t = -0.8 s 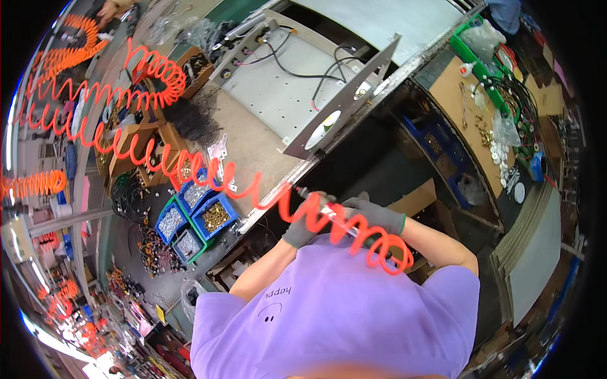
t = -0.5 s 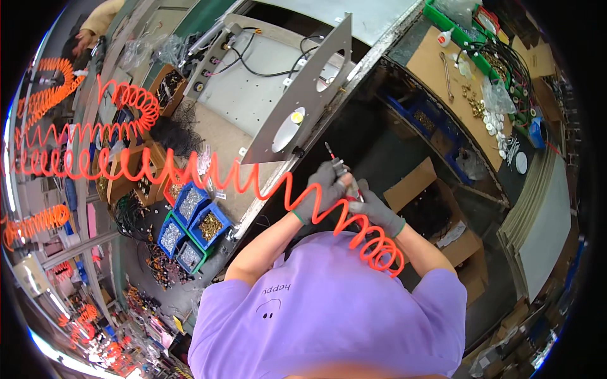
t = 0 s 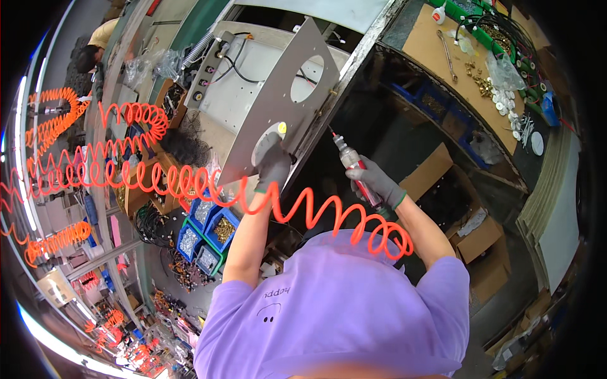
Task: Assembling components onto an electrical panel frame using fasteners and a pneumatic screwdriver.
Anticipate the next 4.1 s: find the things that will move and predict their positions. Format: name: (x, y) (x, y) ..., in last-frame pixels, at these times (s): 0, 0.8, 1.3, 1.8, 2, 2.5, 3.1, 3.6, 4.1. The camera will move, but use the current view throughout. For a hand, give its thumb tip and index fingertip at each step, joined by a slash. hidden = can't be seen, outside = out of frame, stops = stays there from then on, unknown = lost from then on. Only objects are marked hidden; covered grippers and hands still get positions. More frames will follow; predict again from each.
red and silver pneumatic screwdriver: (356, 168) (349, 155) (349, 154) (349, 151) (347, 150) (350, 148) (374, 193) (371, 202) (371, 197)
orange coiled air hose: (223, 189) (234, 190) (235, 189) (236, 190) (235, 191) (222, 187) (203, 188) (208, 150) (212, 149)
left hand: (281, 146)/(279, 143) (287, 133)/(285, 129) (287, 132)/(285, 129) (287, 135)/(285, 133) (288, 133)/(287, 130) (295, 135)/(291, 130) (275, 158)/(265, 138) (296, 146)/(305, 129) (291, 145)/(301, 133)
right hand: (349, 172)/(351, 168) (340, 166)/(347, 156) (341, 166)/(347, 156) (344, 163)/(349, 153) (343, 161)/(346, 150) (345, 159)/(351, 144) (365, 201)/(372, 194) (358, 199)/(365, 191) (361, 203)/(370, 196)

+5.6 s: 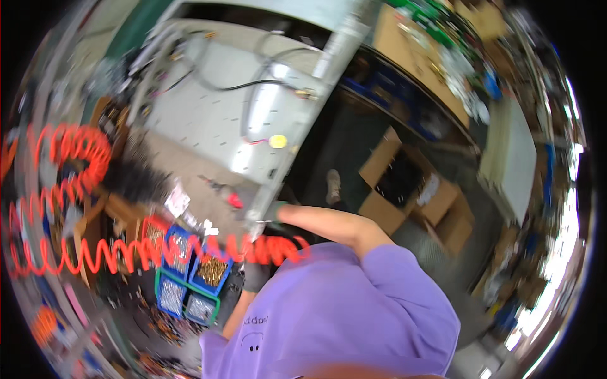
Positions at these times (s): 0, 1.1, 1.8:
left hand: (260, 246)/(266, 238) (391, 211)/(387, 211) (401, 197)/(398, 196)
right hand: (231, 216)/(238, 206) (418, 247)/(416, 247) (430, 224)/(428, 224)

